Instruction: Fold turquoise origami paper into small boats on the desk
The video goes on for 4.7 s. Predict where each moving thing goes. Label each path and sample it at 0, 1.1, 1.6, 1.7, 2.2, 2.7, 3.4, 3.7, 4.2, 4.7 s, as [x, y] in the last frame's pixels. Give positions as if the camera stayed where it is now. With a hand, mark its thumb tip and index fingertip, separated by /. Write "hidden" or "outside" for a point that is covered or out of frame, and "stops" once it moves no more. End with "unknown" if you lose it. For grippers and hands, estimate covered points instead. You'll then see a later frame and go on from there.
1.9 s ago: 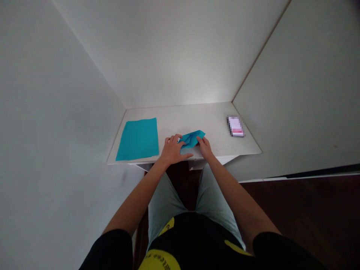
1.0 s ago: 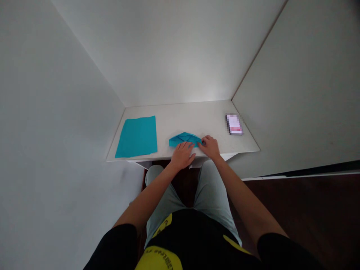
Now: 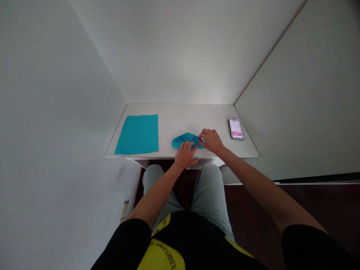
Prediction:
turquoise paper sheet: [188, 140] [198, 132] [204, 136] [204, 136] [203, 141] [199, 143] [199, 146] [199, 146] [198, 146] [200, 143]
left hand: [197, 158]/[198, 145] [201, 156]/[196, 144] [199, 157]/[196, 145] [199, 158]/[195, 146] [196, 152]/[193, 147] [196, 149]/[196, 141] [196, 152]/[196, 141] stops
right hand: [199, 140]/[199, 140] [218, 132]/[220, 134] [226, 133]/[226, 134] [227, 132]/[228, 134] [213, 133]/[216, 128] [196, 127]/[200, 132] [194, 128]/[198, 128] [198, 129]/[198, 127] [203, 134]/[200, 131] [203, 128]/[203, 128]

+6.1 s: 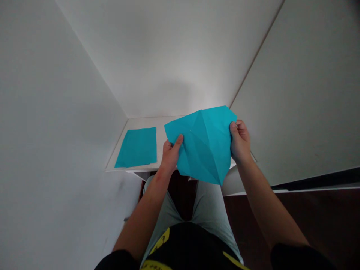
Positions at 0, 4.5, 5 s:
turquoise paper sheet: [204, 144] [190, 148] [189, 149]
left hand: [181, 135]/[182, 133] [188, 155]/[185, 145] [188, 155]/[185, 145]

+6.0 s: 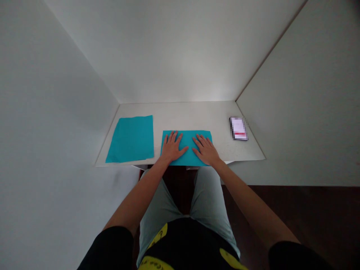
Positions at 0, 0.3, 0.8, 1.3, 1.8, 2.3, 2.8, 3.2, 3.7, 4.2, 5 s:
turquoise paper sheet: [187, 148] [189, 147] [188, 147] [188, 147] [189, 147] [188, 146] [188, 145] [189, 150] [139, 131] [134, 139] [132, 139]
left hand: [186, 146]/[181, 134] [182, 142]/[178, 131] [179, 141]/[174, 129] [191, 147]/[191, 135] [181, 134]/[174, 125] [175, 131]/[175, 125] [177, 138]/[175, 129] [183, 162]/[188, 158] [126, 134]/[124, 135] [148, 136]/[142, 126] [150, 159]/[144, 144]
right hand: [193, 149]/[193, 138] [198, 140]/[200, 130] [198, 141]/[201, 130] [184, 142]/[185, 130] [203, 135]/[205, 123] [199, 132]/[198, 124] [210, 132]/[207, 125] [236, 175]/[229, 167] [210, 197]/[208, 192] [205, 198]/[203, 193] [204, 198]/[201, 198]

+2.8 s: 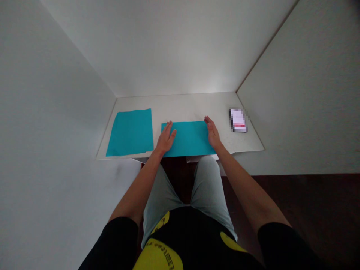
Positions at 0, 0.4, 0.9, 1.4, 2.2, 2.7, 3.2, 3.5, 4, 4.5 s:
turquoise paper sheet: [188, 139] [189, 144] [138, 126] [133, 133] [131, 133] [132, 135] [132, 132] [164, 140] [185, 143] [191, 137]
left hand: [176, 132]/[175, 123] [183, 156]/[188, 151] [125, 129]/[123, 130] [147, 131]/[141, 121] [150, 153]/[144, 138] [143, 153]/[144, 147] [139, 144]/[141, 141] [174, 157]/[175, 156] [186, 159]/[179, 147] [174, 147]/[169, 138]
right hand: [209, 125]/[206, 118] [236, 166]/[228, 159] [210, 188]/[207, 184] [205, 189]/[203, 184] [203, 189]/[201, 189] [204, 190]/[202, 190] [205, 191]/[203, 191] [205, 180]/[204, 174] [204, 151]/[201, 149] [209, 139]/[209, 139]

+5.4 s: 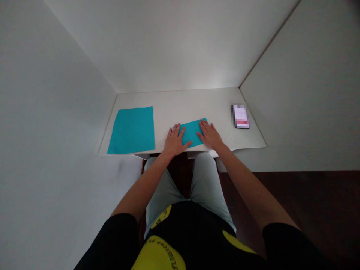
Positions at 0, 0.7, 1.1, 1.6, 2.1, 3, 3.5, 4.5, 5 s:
turquoise paper sheet: [191, 133] [188, 138] [186, 141] [187, 138] [184, 139] [188, 142] [194, 134] stops
left hand: [190, 141]/[184, 127] [193, 153]/[189, 135] [184, 150]/[187, 146] [193, 145]/[190, 133] [194, 149]/[191, 132] [191, 139]/[186, 130] [187, 148]/[189, 140] [190, 142]/[191, 135] [188, 139]/[193, 137]
right hand: [196, 133]/[198, 122] [195, 158]/[199, 141] [200, 149]/[198, 150] [202, 135]/[198, 132] [197, 151]/[192, 142] [190, 158]/[191, 143] [193, 158]/[190, 136] [196, 146]/[195, 135] [197, 160]/[198, 146]

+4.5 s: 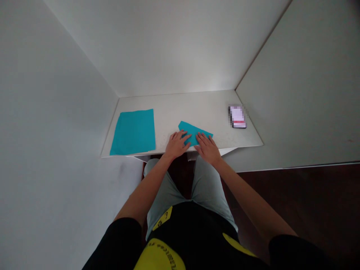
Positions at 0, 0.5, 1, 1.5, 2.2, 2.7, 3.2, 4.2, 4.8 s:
turquoise paper sheet: [193, 133] [195, 135] [196, 141] [194, 140] [189, 141] [190, 141] [189, 141] [185, 137] [185, 137]
left hand: [190, 142]/[191, 135] [188, 139]/[192, 137] [192, 149]/[194, 144] [191, 147]/[192, 145] [197, 155]/[196, 144] [181, 153]/[181, 139] [174, 144]/[173, 145] [193, 145]/[197, 141] [193, 146]/[199, 142]
right hand: [196, 146]/[194, 135] [197, 159]/[198, 146] [202, 154]/[199, 138] [200, 147]/[197, 140] [197, 143]/[195, 134] [198, 155]/[199, 138] [204, 143]/[206, 144] [203, 144]/[200, 140] [199, 137]/[198, 133]

